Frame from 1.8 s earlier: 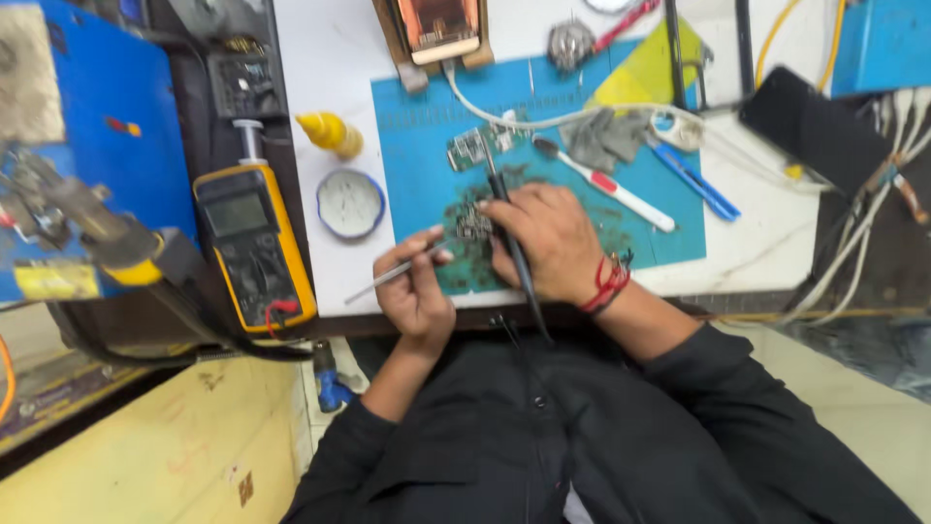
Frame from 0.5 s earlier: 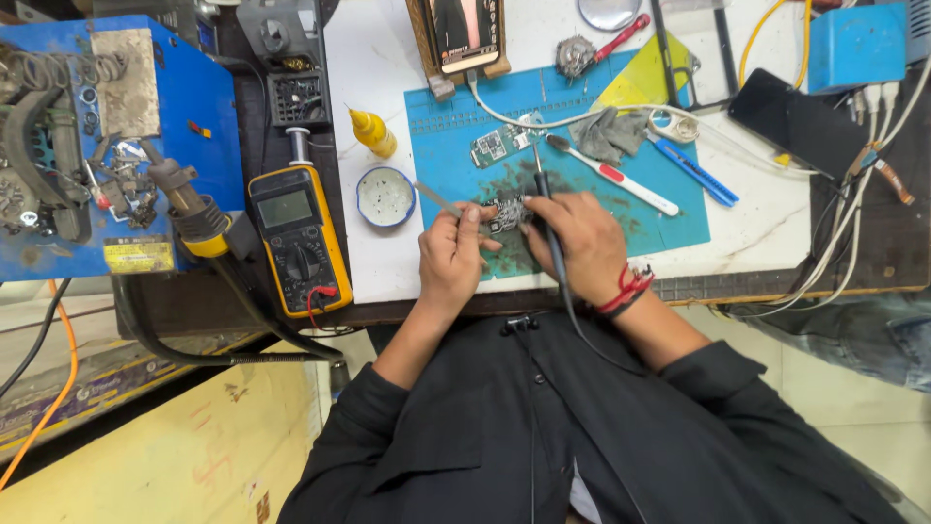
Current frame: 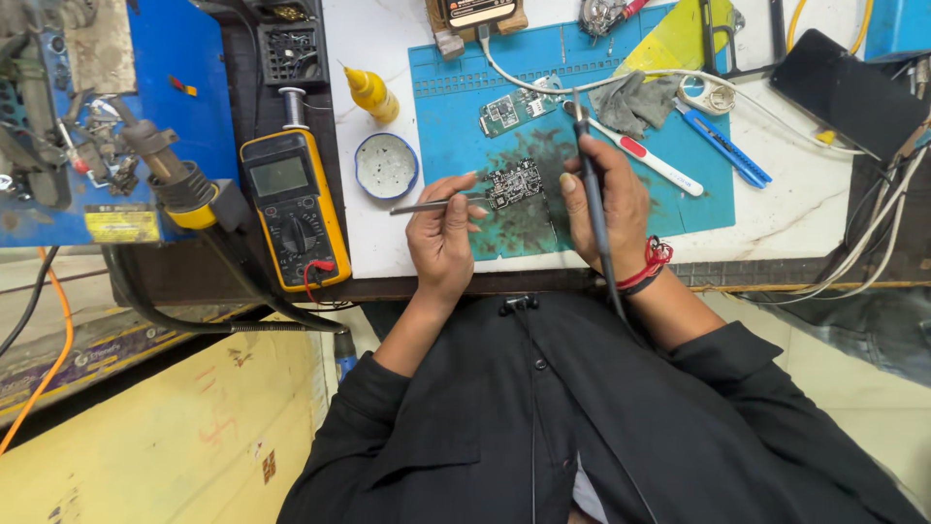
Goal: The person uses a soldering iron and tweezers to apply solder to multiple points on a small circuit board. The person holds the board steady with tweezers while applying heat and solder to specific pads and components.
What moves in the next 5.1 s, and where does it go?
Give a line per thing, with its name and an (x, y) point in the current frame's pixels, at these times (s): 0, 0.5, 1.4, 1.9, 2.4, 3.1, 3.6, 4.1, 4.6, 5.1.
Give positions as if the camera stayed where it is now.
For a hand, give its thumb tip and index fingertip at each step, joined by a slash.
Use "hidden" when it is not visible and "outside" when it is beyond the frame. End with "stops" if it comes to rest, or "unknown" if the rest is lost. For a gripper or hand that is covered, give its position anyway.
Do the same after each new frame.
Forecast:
grey soldering iron: (592, 186) (604, 217) (602, 239) (601, 240) (600, 240) (561, 228) (555, 209) (602, 207) (601, 231) (599, 233)
metal tweezers: (438, 204) (444, 228) (472, 217) (470, 216) (470, 215) (443, 189) (448, 221) (450, 207) (470, 207) (468, 208)
left hand: (460, 198)/(469, 178) (479, 218)/(473, 201) (506, 209)/(501, 200) (505, 209)/(500, 200) (504, 207)/(500, 200) (469, 195)/(476, 204) (477, 219)/(478, 206) (486, 201)/(483, 192) (505, 196)/(497, 195) (504, 197)/(496, 194)
right hand: (565, 178)/(586, 143) (573, 199)/(580, 195) (573, 215)/(582, 224) (570, 216)/(580, 225) (569, 215)/(579, 226) (541, 206)/(534, 187) (520, 214)/(535, 170) (569, 194)/(583, 175) (572, 210)/(580, 214) (570, 211)/(578, 214)

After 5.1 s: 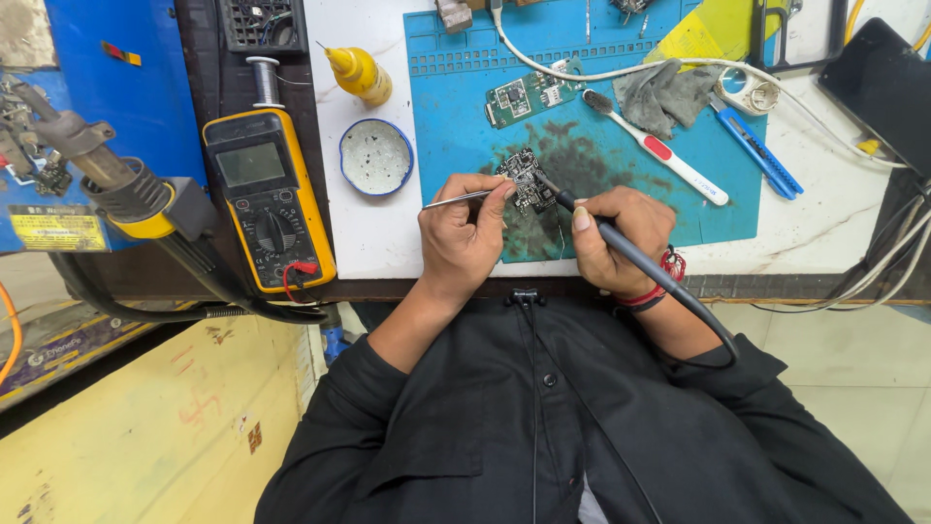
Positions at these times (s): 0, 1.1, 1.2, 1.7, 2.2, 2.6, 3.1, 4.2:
right hand: (581, 206)/(589, 210) (583, 206)/(591, 210) (584, 207)/(592, 211) (584, 206)/(592, 213) (584, 208)/(592, 215) (594, 204)/(601, 193) (585, 211)/(596, 217) (579, 208)/(590, 217)

